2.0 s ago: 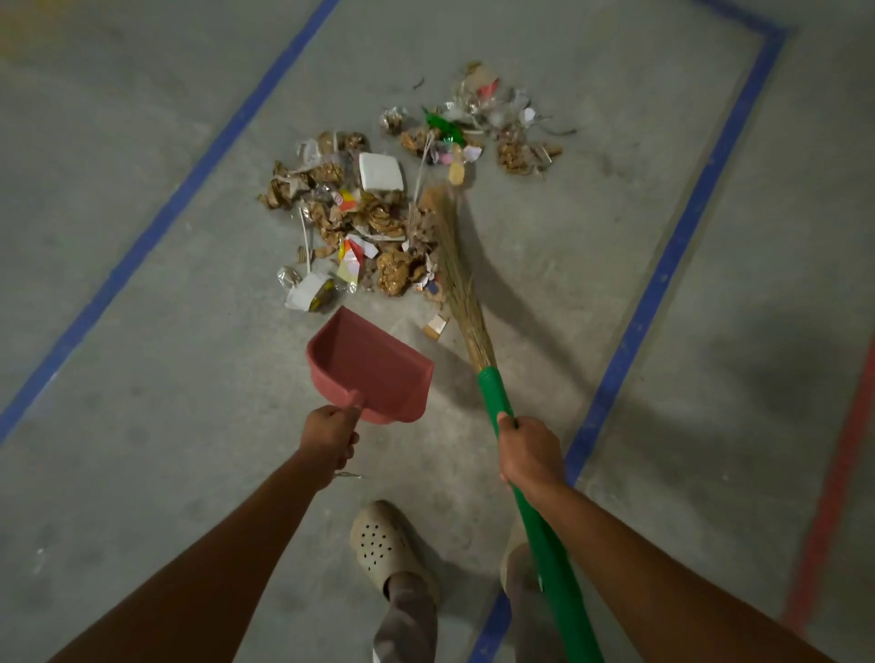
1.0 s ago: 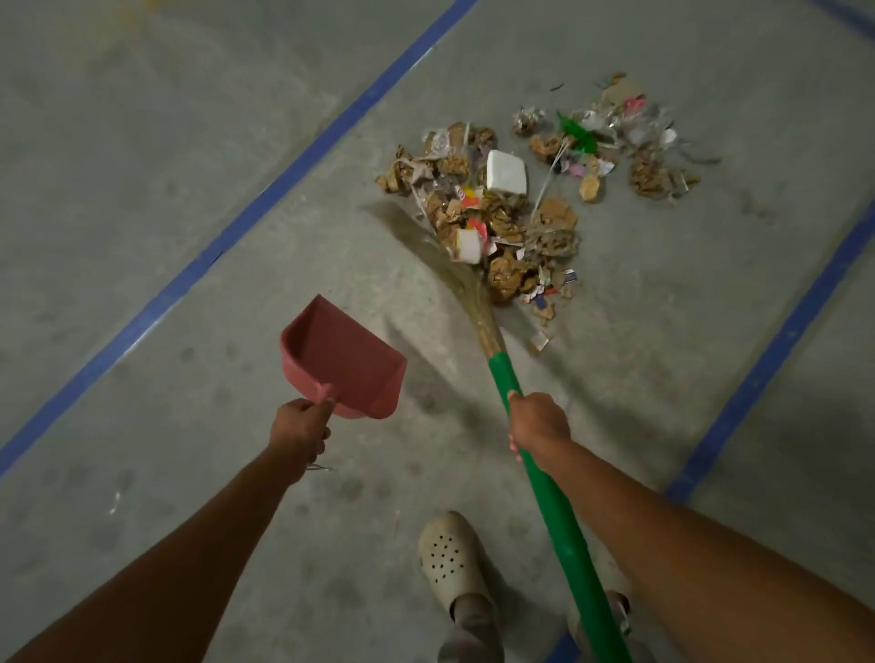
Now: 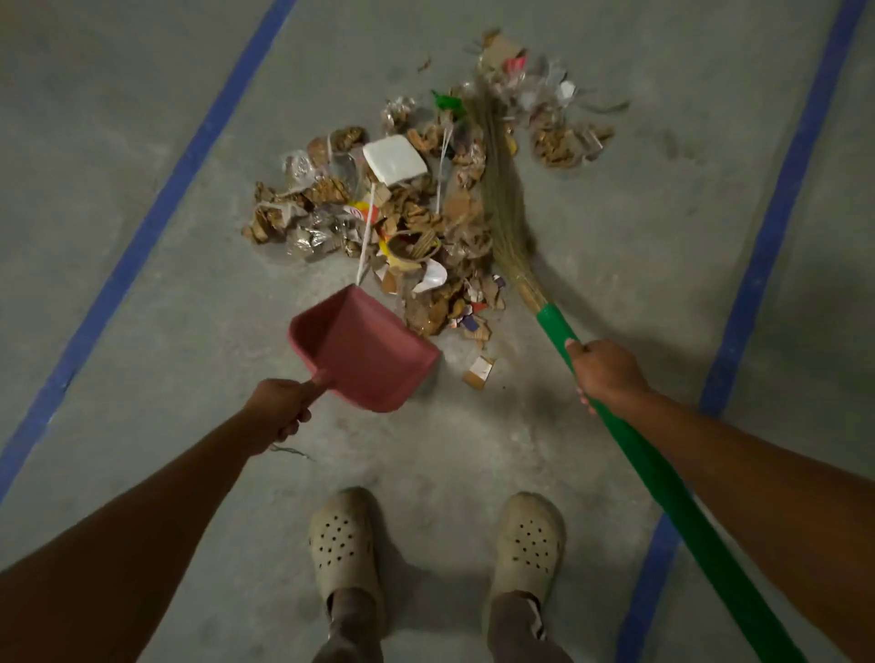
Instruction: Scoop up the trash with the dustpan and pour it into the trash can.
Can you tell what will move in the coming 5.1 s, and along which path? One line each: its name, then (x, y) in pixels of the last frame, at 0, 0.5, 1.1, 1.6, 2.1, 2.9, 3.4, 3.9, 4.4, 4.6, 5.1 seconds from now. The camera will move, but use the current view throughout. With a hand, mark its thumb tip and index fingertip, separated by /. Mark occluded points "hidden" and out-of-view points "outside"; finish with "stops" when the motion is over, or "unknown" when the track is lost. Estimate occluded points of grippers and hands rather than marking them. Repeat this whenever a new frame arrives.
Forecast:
red plastic dustpan: (362, 350) (383, 319) (371, 336) (364, 335) (367, 327) hidden hidden hidden hidden hidden hidden
grass broom with green handle: (554, 323) (513, 391) (506, 395) (517, 357) (454, 377) hidden hidden hidden hidden hidden hidden
pile of paper and plastic trash: (410, 219) (367, 230) (359, 234) (361, 237) (337, 210) outside hidden (344, 199) stops
left hand: (334, 371)/(313, 404) (363, 335)/(349, 367) (333, 352)/(320, 378) (329, 346)/(313, 373) (355, 329)/(340, 369) unknown
right hand: (572, 339)/(576, 379) (539, 431)/(544, 447) (525, 427)/(531, 451) (531, 377)/(532, 415) (478, 401)/(487, 433) unknown

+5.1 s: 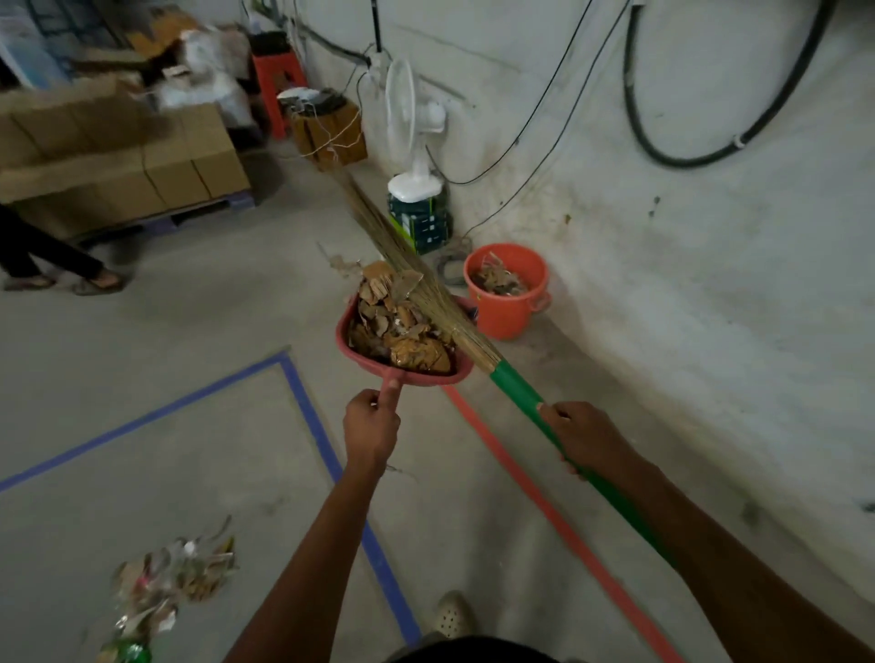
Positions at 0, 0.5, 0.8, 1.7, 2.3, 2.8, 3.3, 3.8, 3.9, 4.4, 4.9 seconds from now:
red plastic dustpan: (405, 344) (499, 239) (526, 206) (509, 212) (507, 240) (499, 222) (503, 187) (475, 200) (461, 210) (364, 373) outside
grass broom with green handle: (510, 380) (573, 270) (597, 225) (558, 219) (555, 236) (560, 218) (561, 196) (545, 193) (532, 201) (449, 293) (345, 540)
left hand: (396, 374)/(386, 415) (488, 259)/(481, 289) (517, 225)/(512, 248) (504, 220)/(501, 228) (507, 244)/(504, 243) (501, 222)/(501, 228) (505, 194)/(502, 212) (492, 227)/(495, 239) (481, 240)/(486, 249) (414, 403)/(429, 412) outside
right hand: (540, 404)/(547, 433) (594, 285)/(593, 298) (618, 235)/(618, 251) (572, 219)/(576, 230) (566, 236)/(573, 242) (570, 219)/(580, 226) (573, 201)/(578, 214) (566, 202)/(566, 213) (555, 210)/(557, 222) (480, 294)/(493, 305) (383, 513)/(409, 508)

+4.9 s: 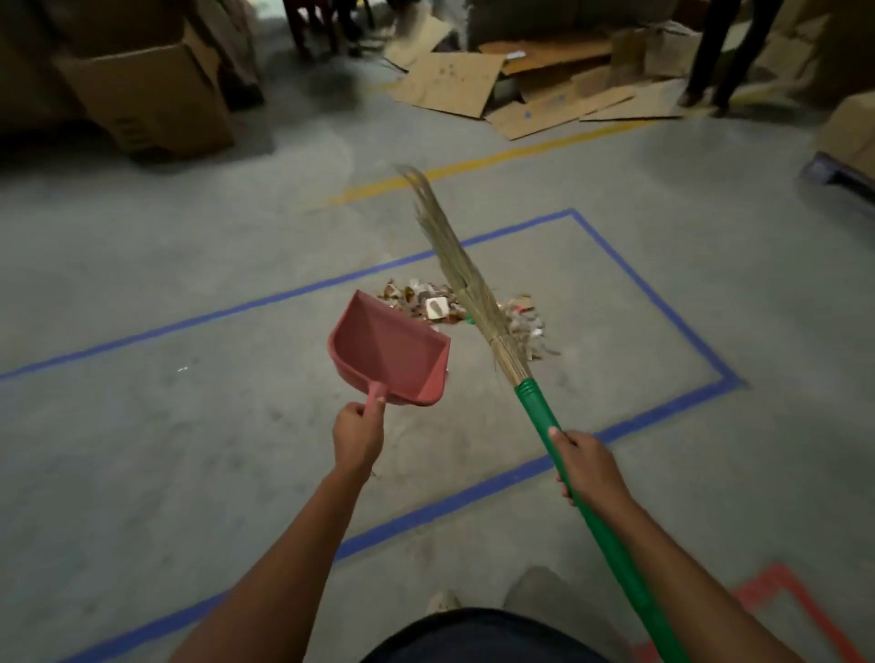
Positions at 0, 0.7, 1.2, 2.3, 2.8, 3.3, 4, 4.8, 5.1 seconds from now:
red plastic dustpan: (390, 350) (316, 293) (324, 332) (356, 369) (409, 330) (455, 315) (425, 331) (406, 334) (375, 339)
grass broom with green handle: (530, 396) (416, 311) (384, 364) (419, 424) (472, 373) (534, 349) (514, 383) (481, 378) (477, 373)
pile of paper and plastic trash: (451, 309) (451, 309) (451, 309) (451, 309) (451, 309) (451, 309) (435, 300) (426, 305) (426, 305)
left hand: (381, 382)/(373, 427) (308, 304)/(303, 329) (315, 341)/(303, 357) (344, 374)/(329, 384) (393, 338)/(381, 348) (445, 319)/(434, 332) (402, 335)/(397, 342) (377, 336)/(372, 342) (348, 339)/(341, 345)
right hand: (551, 430)/(554, 459) (425, 323)/(430, 338) (389, 375)/(395, 380) (419, 433)/(423, 444) (468, 387)/(467, 398) (525, 363)/(530, 368) (503, 403)/(516, 402) (470, 394)/(480, 394) (474, 378)/(470, 391)

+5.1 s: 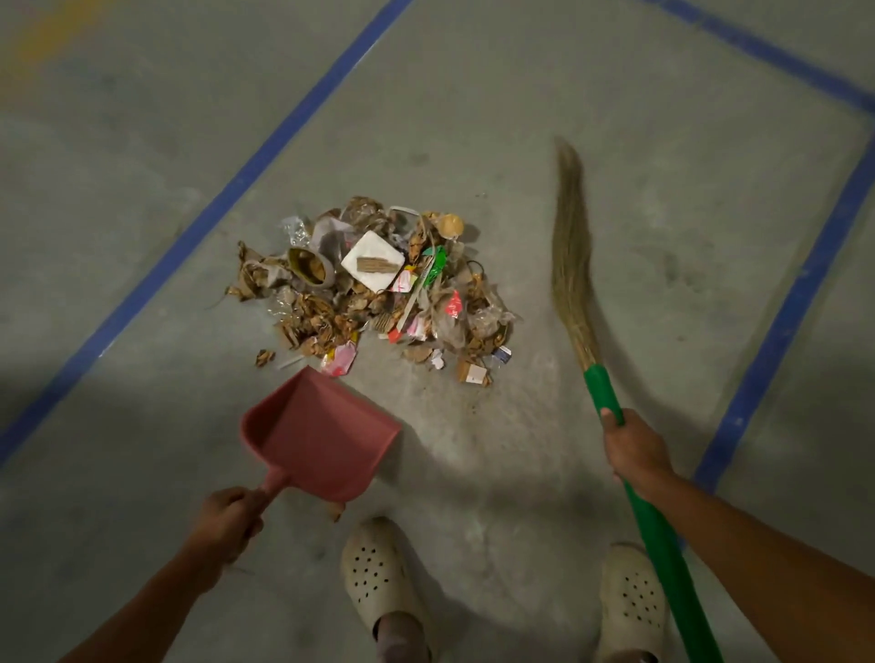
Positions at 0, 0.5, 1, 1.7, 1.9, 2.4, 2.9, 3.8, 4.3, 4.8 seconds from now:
red plastic dustpan: (320, 436) (375, 357) (448, 305) hidden hidden hidden hidden hidden outside hidden
grass broom with green handle: (600, 385) (469, 379) (529, 402) hidden hidden hidden hidden hidden hidden hidden
pile of paper and plastic trash: (376, 287) (347, 284) (388, 252) (339, 255) stops
left hand: (261, 492)/(256, 521) (338, 381)/(334, 396) (414, 339)/(401, 375) unknown
right hand: (607, 407)/(611, 435) (485, 407)/(492, 409) (562, 446)/(563, 439) unknown

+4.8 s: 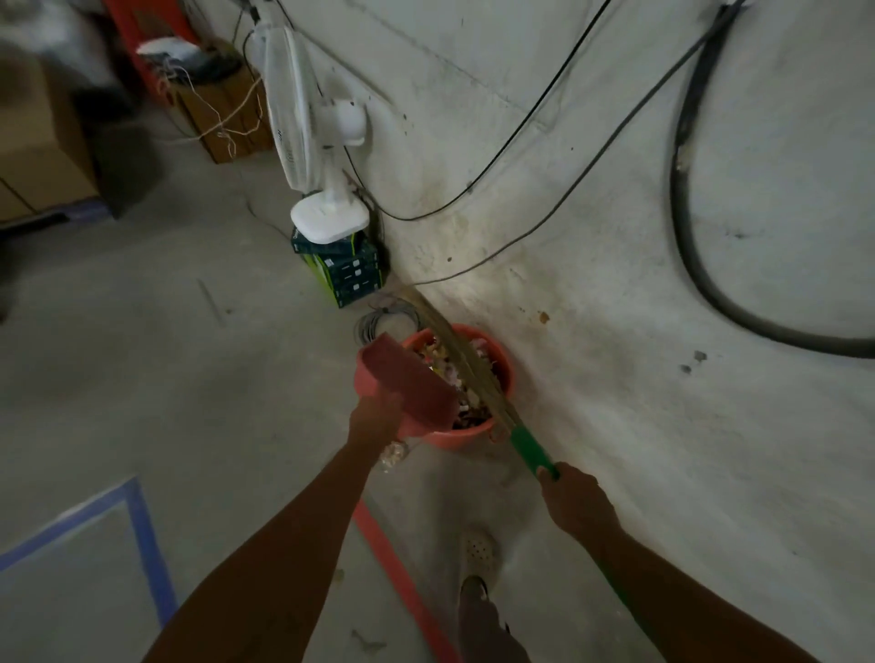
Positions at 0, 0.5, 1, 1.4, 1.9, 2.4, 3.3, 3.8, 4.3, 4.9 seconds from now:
red plastic dustpan: (406, 387) (312, 503) (323, 535) (331, 574) (314, 643) outside outside outside outside outside
grass broom with green handle: (526, 443) (460, 531) (455, 501) (437, 551) (454, 566) (392, 634) outside outside outside outside
left hand: (397, 397)/(389, 416) (313, 530)/(313, 559) (315, 572)/(320, 583) (333, 616)/(340, 624) outside outside outside outside outside outside
right hand: (540, 465)/(546, 486) (476, 556)/(487, 576) (463, 509)/(475, 532) (453, 559)/(465, 566) (464, 575)/(478, 589) (403, 646)/(420, 660) outside outside outside outside

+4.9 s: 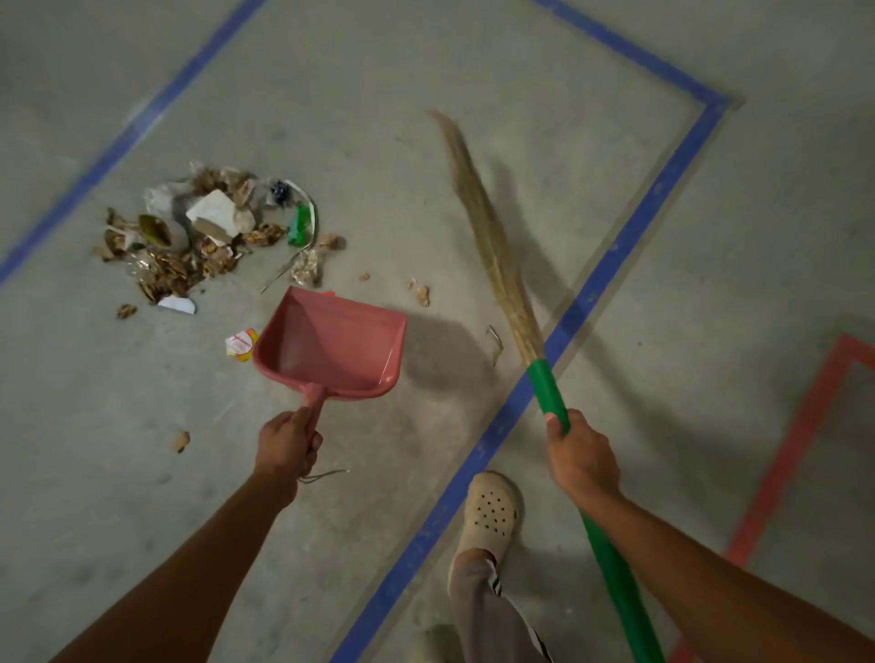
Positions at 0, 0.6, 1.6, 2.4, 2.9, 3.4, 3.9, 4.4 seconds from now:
red plastic dustpan: (332, 343) (272, 377) (61, 478) outside (12, 575) outside outside outside
grass broom with green handle: (543, 377) (457, 423) (264, 471) (217, 602) (226, 486) (192, 490) (76, 399) (219, 392)
pile of paper and plastic trash: (198, 232) (198, 232) (181, 240) (178, 241) (178, 241) (178, 241) (178, 241) (176, 221)
left hand: (307, 407)/(309, 426) (239, 431)/(236, 453) (46, 532)/(28, 571) outside outside/(7, 656) outside outside outside
right hand: (554, 414)/(563, 428) (466, 462)/(482, 467) (264, 518)/(295, 512) (235, 619)/(261, 624) (244, 515)/(257, 536) (204, 528)/(213, 551) (78, 412)/(110, 426) (224, 422)/(252, 425)

